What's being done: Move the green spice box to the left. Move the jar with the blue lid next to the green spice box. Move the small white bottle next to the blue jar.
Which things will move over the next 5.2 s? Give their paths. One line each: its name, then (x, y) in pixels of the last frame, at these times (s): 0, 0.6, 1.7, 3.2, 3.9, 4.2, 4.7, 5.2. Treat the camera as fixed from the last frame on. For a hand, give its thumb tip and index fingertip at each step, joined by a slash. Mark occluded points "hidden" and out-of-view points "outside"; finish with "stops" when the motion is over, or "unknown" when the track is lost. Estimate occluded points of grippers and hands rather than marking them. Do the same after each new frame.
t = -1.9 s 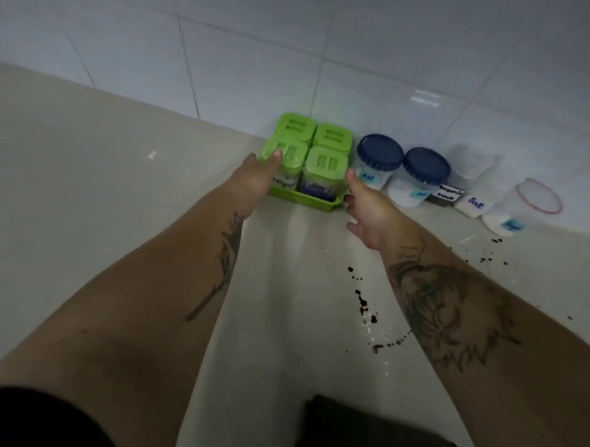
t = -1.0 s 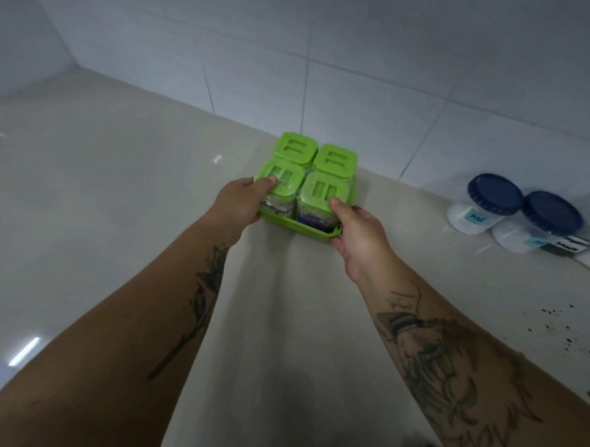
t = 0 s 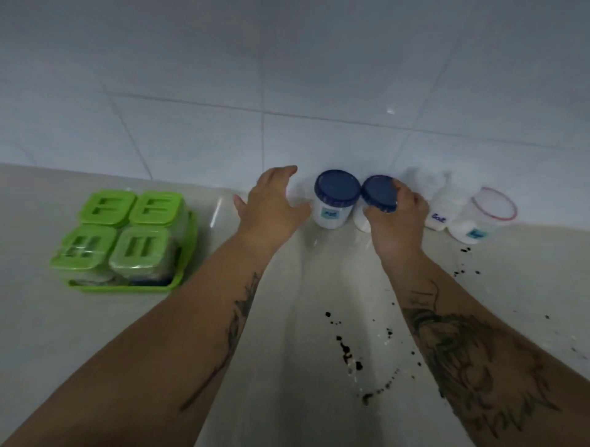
jar with blue lid: (335, 198) (331, 200) (64, 310) hidden (65, 294) stops
jar with blue lid: (376, 199) (373, 200) (146, 304) hidden (143, 292) stops
small bottle with dark contents and black label: (424, 187) (424, 187) (424, 187) (421, 196) (216, 338) (38, 404) (26, 356) (14, 368)
small white salt bottle: (448, 203) (448, 203) hidden (447, 204) (298, 308) (123, 383) (74, 366) (72, 367)
left hand: (310, 201)/(293, 164) (347, 212)/(322, 178) (74, 334)/(35, 285) (442, 192)/(428, 163) (231, 328)/(209, 285) (47, 405)/(14, 352) (32, 363)/(8, 310) outside
right hand: (366, 204)/(393, 182) (369, 210)/(397, 184) (109, 337)/(145, 292) (454, 187)/(467, 169) (281, 293)/(296, 230) (87, 388)/(121, 317) (47, 378)/(72, 314) (121, 359)/(137, 288)

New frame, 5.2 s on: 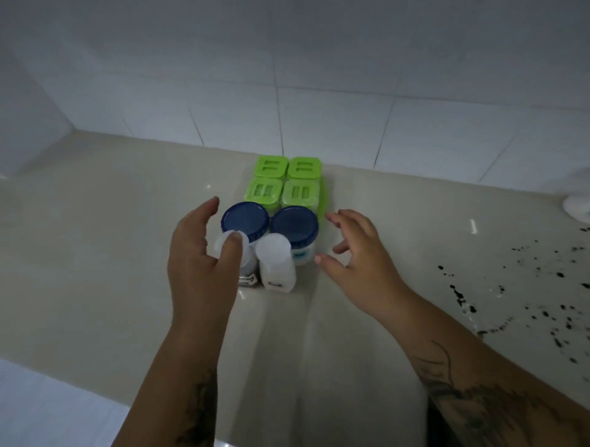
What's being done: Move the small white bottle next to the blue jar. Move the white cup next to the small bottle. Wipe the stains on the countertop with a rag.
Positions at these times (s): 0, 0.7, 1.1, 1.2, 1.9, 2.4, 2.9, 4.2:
white cup with red rim: (579, 205) (570, 200) (564, 206) (553, 203) (332, 284) (312, 287) stops
dark folded rag: (438, 429) (438, 429) (438, 429) (438, 429) (438, 429) (438, 429) (505, 439) (520, 259)
left hand: (232, 236)/(215, 198) (502, 219)/(496, 212) (500, 226)/(494, 217) (502, 231)/(493, 223) (286, 343)/(278, 320) (292, 365)/(299, 353) (412, 315)/(415, 307) (441, 305)/(428, 292)
right hand: (316, 255)/(326, 211) outside outside (586, 196)/outside (323, 312)/(348, 277) (322, 316)/(343, 264) outside/(440, 407) (496, 256)/(495, 233)

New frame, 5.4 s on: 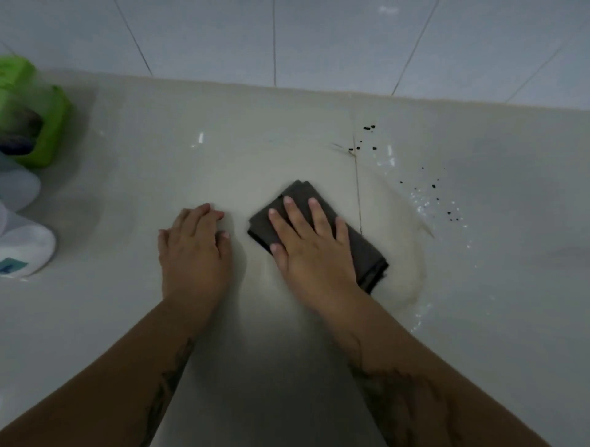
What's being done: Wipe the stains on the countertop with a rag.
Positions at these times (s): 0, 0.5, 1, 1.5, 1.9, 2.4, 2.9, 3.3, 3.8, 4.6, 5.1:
dark folded rag: (316, 240) (423, 194) (409, 131) (371, 280) (441, 215) (292, 305) (412, 303) (200, 242) (221, 341) (218, 364) (296, 237)
left hand: (220, 233)/(216, 216) (281, 203)/(280, 186) (281, 200)/(281, 183) (215, 214)/(218, 196) (212, 250)/(213, 236) (189, 247)/(197, 232) (154, 266)/(161, 248) (107, 262)/(117, 248) (102, 263)/(118, 249) (84, 266)/(102, 254) (94, 267)/(113, 257)
right hand: (274, 244)/(275, 211) (388, 190)/(399, 164) (378, 130)/(381, 110) (324, 305)/(319, 262) (407, 206)/(411, 179) (256, 309)/(251, 269) (374, 299)/(385, 260) (184, 258)/(176, 228) (215, 361)/(222, 313) (219, 383)/(222, 335) (283, 240)/(288, 210)

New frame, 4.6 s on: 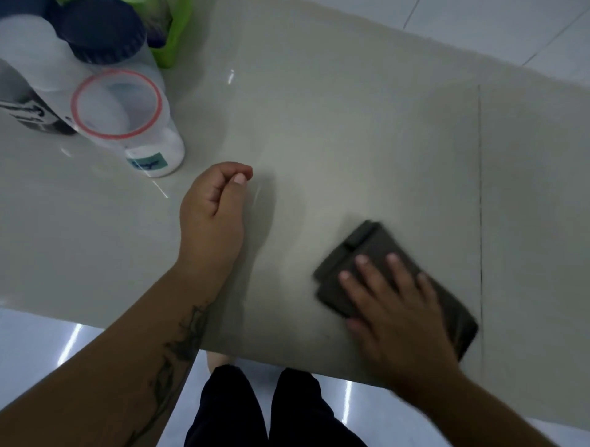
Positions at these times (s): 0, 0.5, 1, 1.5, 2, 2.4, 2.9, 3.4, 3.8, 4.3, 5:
dark folded rag: (395, 293) (444, 189) (364, 230) (393, 282) (496, 144) (364, 148) (563, 194) (586, 149) (526, 267) outside (582, 289)
left hand: (234, 178)/(250, 170) (243, 181)/(261, 175) (242, 179)/(261, 175) (256, 183)/(269, 180) (288, 145)/(292, 145) (292, 149)/(294, 146) (369, 158)/(372, 155) (477, 199)/(483, 199) (470, 218)/(475, 215) (452, 223)/(460, 221) (361, 238)/(360, 234)
right hand: (346, 315)/(342, 273) (409, 194)/(410, 166) (322, 247)/(312, 212) (336, 297)/(329, 259) (462, 131)/(472, 112) (326, 148)/(323, 117) (531, 176)/(546, 159) (563, 134)/(572, 118) (485, 257)/(492, 228) outside (535, 282)/(541, 252)

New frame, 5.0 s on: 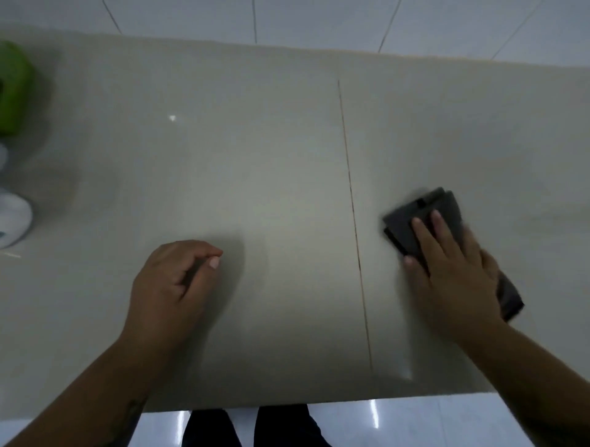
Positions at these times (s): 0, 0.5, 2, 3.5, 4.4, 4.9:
dark folded rag: (450, 253) (347, 166) (401, 105) (298, 177) (273, 311) (268, 318)
left hand: (209, 261)/(217, 255) (101, 246)/(116, 239) (247, 164)/(256, 162) (113, 272)/(123, 264) (210, 361)/(210, 305) (209, 318)/(198, 270)
right hand: (408, 257)/(415, 225) (279, 176)/(284, 146) (370, 85)/(379, 68) (235, 196)/(232, 164) (248, 333)/(262, 286) (229, 313)/(247, 266)

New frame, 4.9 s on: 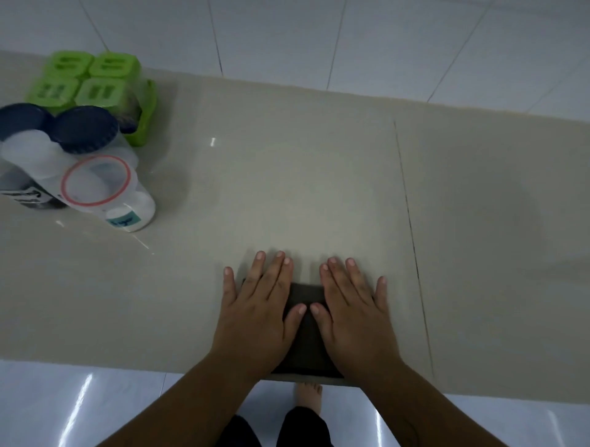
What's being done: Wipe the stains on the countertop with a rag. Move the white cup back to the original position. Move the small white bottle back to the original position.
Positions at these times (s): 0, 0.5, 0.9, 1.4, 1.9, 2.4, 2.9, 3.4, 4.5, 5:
small bottle with dark contents and black label: (23, 186) (23, 186) (23, 186) (23, 186) (23, 186) (23, 186) (23, 186) (57, 182) (365, 89) (376, 80)
small white salt bottle: (41, 164) (41, 164) (41, 164) (41, 164) (41, 164) (41, 164) (41, 164) (31, 170) (406, 81) (405, 77)
white cup with red rim: (108, 193) (108, 193) (108, 190) (367, 108) (438, 100) (426, 105) stops
dark folded rag: (307, 330) (319, 330) (319, 330) (319, 330) hidden hidden hidden hidden hidden hidden
left hand: (298, 302)/(284, 264) (158, 287)/(141, 246) (122, 274)/(115, 253) (314, 219)/(310, 206) (408, 250)/(399, 217) (410, 240)/(404, 213) (46, 147)/(27, 110) (13, 182)/outside (383, 72)/(379, 46) (392, 73)/(387, 36)
right hand: (316, 300)/(325, 265) (224, 245)/(237, 190) (101, 222)/(109, 166) (356, 118)/(385, 81) (433, 107)/(456, 81) (433, 105)/(476, 64) (122, 128)/(128, 86) (16, 175)/(26, 134) (403, 71)/(408, 44) (403, 68)/(409, 41)

